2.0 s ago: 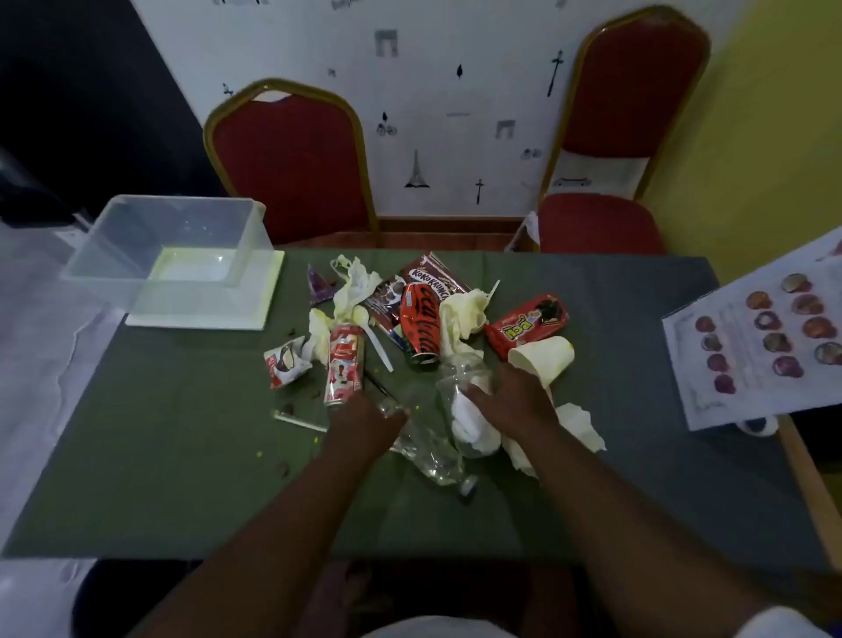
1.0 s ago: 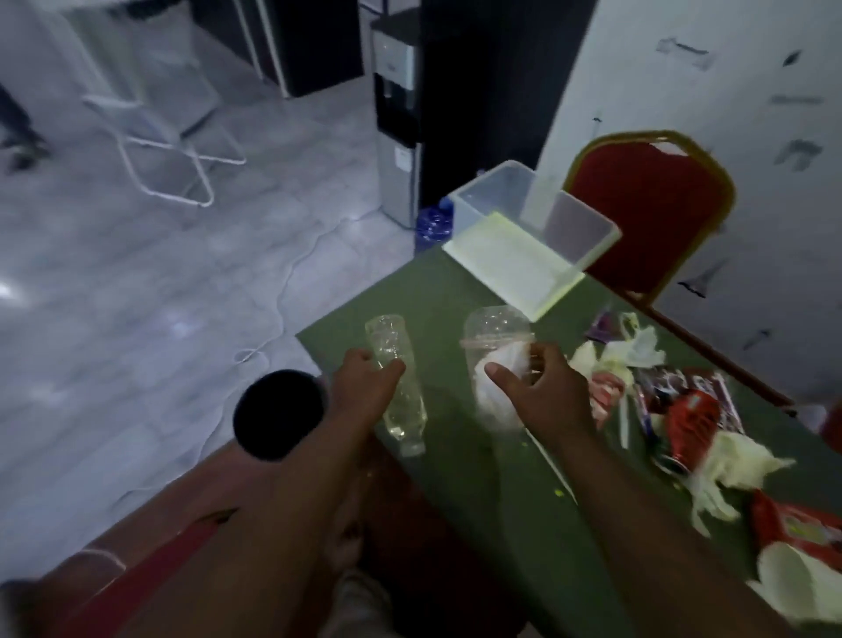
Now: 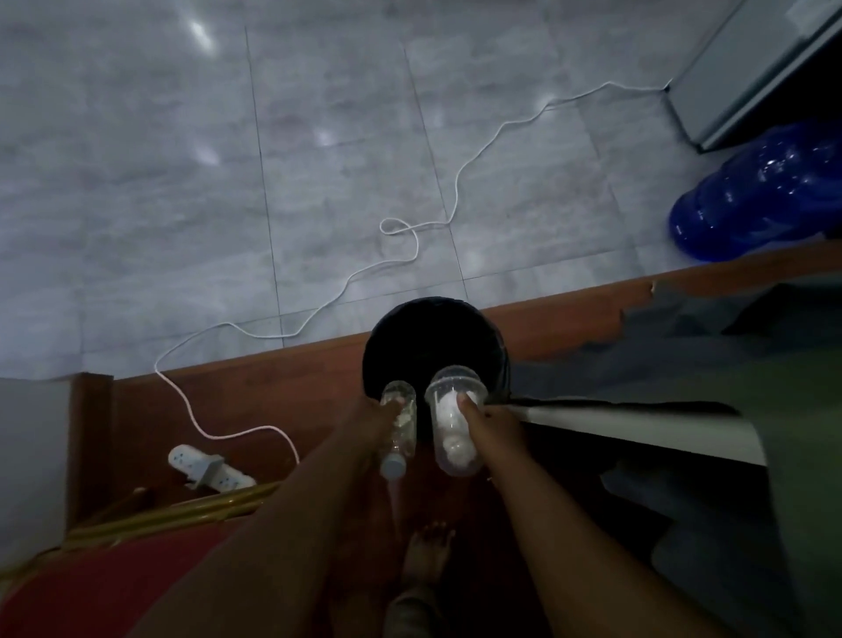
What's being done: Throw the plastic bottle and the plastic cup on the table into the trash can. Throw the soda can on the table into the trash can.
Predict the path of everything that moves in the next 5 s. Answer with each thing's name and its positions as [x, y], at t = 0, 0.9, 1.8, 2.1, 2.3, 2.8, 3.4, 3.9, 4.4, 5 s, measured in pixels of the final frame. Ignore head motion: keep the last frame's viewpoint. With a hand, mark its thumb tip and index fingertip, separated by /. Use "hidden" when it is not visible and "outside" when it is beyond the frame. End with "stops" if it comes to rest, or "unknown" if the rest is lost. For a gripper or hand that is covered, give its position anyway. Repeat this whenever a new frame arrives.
clear plastic bottle: [397, 425] [433, 394] stops
clear plastic cup with dome lid: [457, 418] [431, 367] stops
red and white drink can: hidden hidden hidden outside outside outside [488, 316] [386, 392] [412, 403] [412, 403]
red Coca-Cola can: hidden hidden hidden outside outside hidden [764, 382] [473, 404] [456, 398] [456, 398]
left hand: [399, 398]/[395, 422] [470, 389]/[432, 394] unknown
right hand: [462, 389]/[466, 418] [550, 441]/[574, 391] unknown

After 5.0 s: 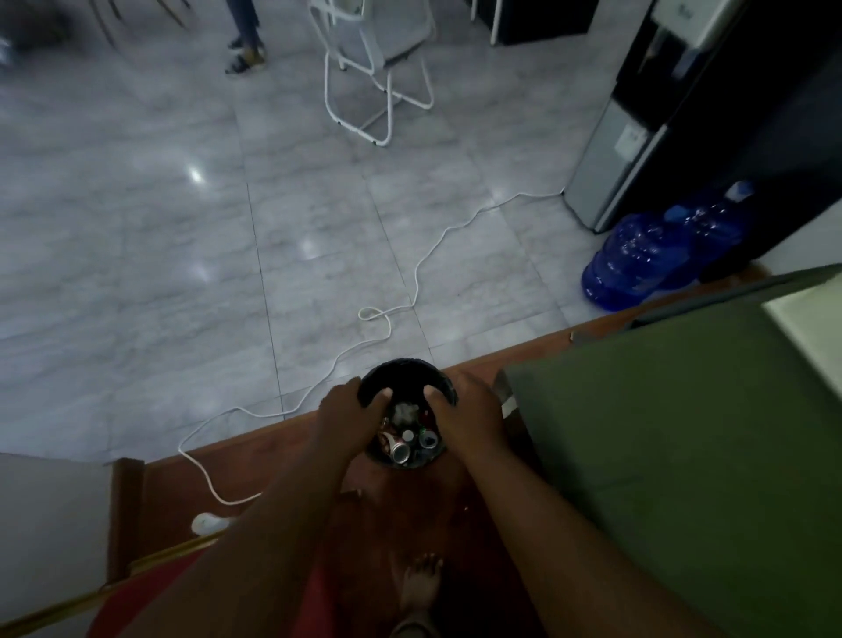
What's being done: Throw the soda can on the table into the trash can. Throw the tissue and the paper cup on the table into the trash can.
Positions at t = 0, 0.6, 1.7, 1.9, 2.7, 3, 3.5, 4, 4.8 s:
crumpled yellow-stained tissue: outside outside outside outside outside outside [393, 388] [383, 417] [397, 403]
white paper cup: outside outside outside outside outside outside [509, 430] [437, 440] [416, 410]
left hand: [388, 390]/[367, 389] [787, 436]/[662, 359] outside outside outside outside [339, 441]/[342, 437] [347, 408]/[347, 408] [375, 404]/[368, 394]
right hand: [429, 385]/[447, 373] outside unknown

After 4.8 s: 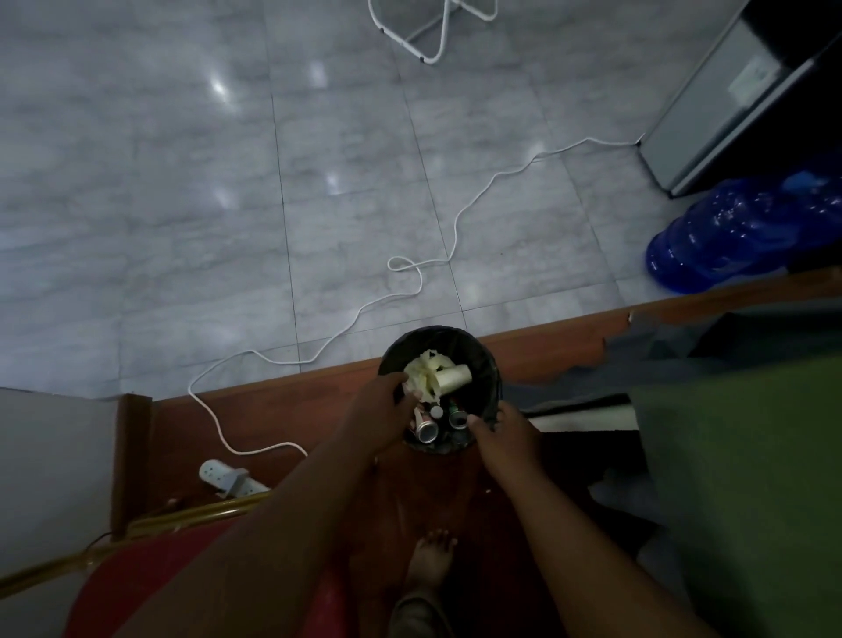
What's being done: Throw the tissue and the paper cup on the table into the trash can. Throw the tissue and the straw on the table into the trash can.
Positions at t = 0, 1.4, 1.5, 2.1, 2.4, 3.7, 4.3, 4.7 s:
large crumpled white tissue: hidden hidden hidden outside hidden [463, 490] [463, 399] [451, 397]
black bendy straw: outside outside outside outside outside [377, 427] [419, 381] [432, 379]

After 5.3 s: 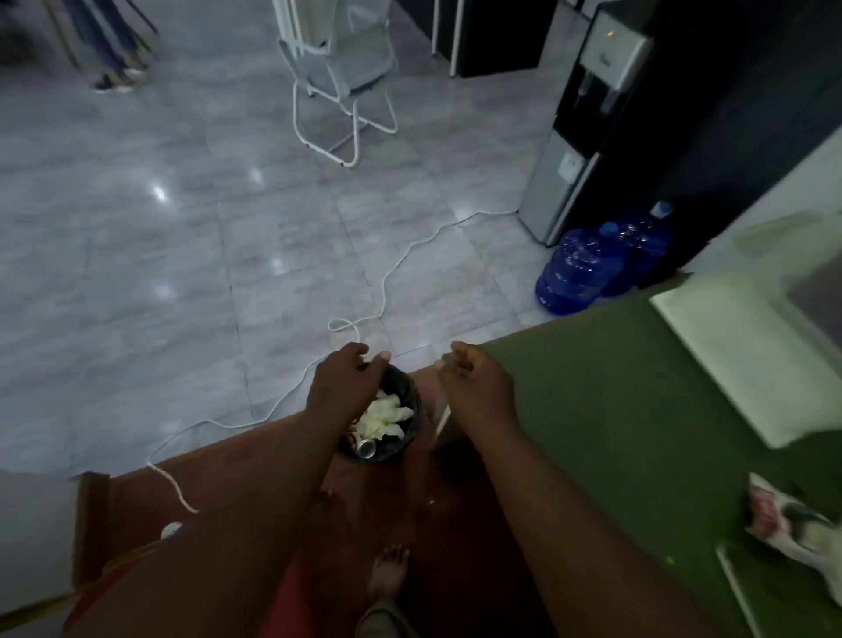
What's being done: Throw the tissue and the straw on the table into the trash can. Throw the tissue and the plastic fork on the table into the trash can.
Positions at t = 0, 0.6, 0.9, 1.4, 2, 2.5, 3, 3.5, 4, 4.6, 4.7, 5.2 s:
small yellow-stained tissue: outside outside outside outside outside [582, 369] [315, 385] [337, 401] [349, 385] hidden hidden hidden
white plastic spoon: outside outside outside outside outside [700, 441] [382, 392] [379, 409] hidden hidden hidden hidden
left hand: [386, 352]/[370, 351] [787, 458]/[734, 422] outside outside outside [571, 372]/[559, 382] [298, 391]/[300, 396] [326, 404]/[328, 401] [349, 420]/[341, 418] [374, 349]/[360, 337] [390, 331]/[373, 320] [756, 424]/[712, 387]
right hand: [442, 363]/[453, 343] outside outside outside outside [708, 487]/[740, 522] [386, 417]/[388, 423] [385, 418]/[384, 425] [390, 423]/[394, 423] [426, 349]/[438, 333] [455, 339]/[469, 320] outside

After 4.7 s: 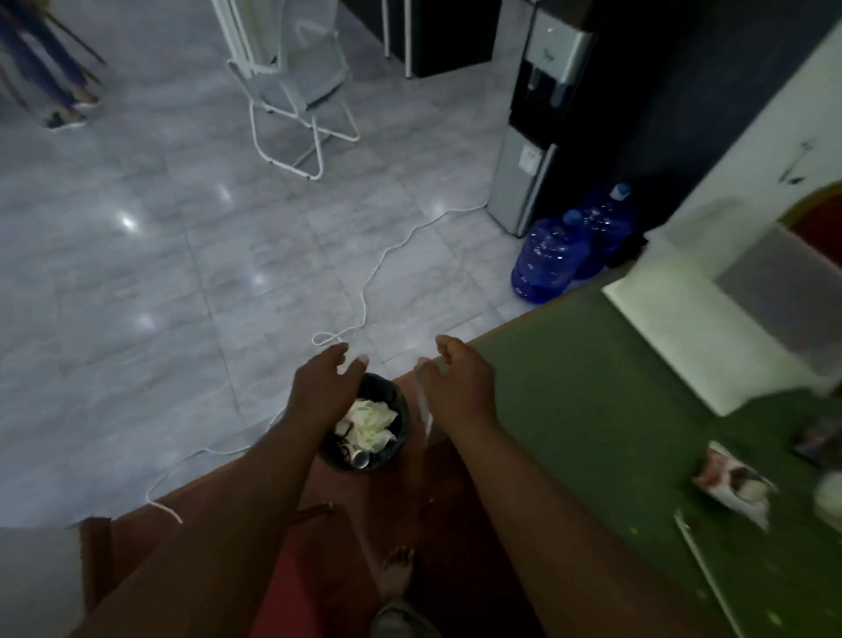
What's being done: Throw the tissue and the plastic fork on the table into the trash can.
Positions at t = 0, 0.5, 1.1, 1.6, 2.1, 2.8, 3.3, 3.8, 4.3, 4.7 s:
twisted stained white tissue: outside outside outside outside outside [756, 516] [641, 468] [587, 455] [468, 383] [305, 381]
white plastic fork: outside outside outside outside outside outside [762, 627] [742, 605] [635, 455] [394, 388]
wrapped white straw: [708, 574] [708, 574] [708, 574] [708, 574] [708, 574] [708, 574] [719, 628] [719, 616] [605, 445] [392, 380]
left hand: [363, 354]/[347, 344] [697, 410]/[660, 378] outside outside outside [816, 524]/[813, 501] [698, 486]/[691, 482] [632, 466]/[626, 468] [481, 395]/[478, 383] [285, 390]/[280, 382]
right hand: [424, 357]/[437, 336] outside outside outside outside outside outside [763, 630]/[765, 629] [619, 455]/[639, 469] [384, 378]/[409, 393]

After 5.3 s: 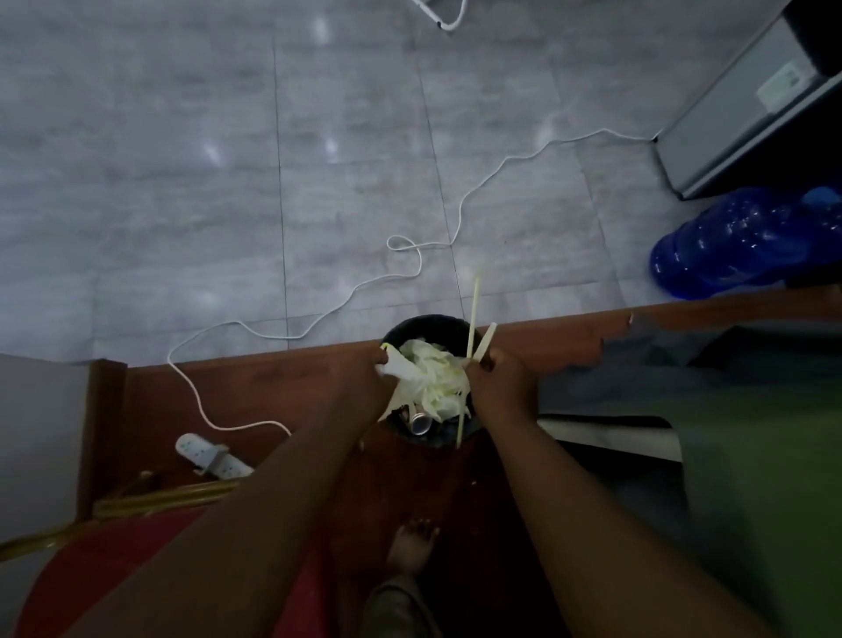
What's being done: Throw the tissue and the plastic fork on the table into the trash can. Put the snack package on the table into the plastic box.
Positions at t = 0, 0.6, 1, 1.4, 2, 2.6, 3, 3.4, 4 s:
twisted stained white tissue: [405, 378] [426, 410] [426, 410] [426, 410] [426, 410] hidden hidden hidden hidden
wrapped white straw: [468, 360] [438, 398] [438, 398] [438, 398] hidden hidden hidden hidden hidden
left hand: [394, 374]/[390, 357] [410, 385]/[406, 356] [418, 380]/[405, 353] [466, 333]/[439, 303] unknown
right hand: [468, 359]/[472, 368] [474, 373]/[472, 374] [480, 374]/[479, 374] [561, 295]/[572, 274] unknown

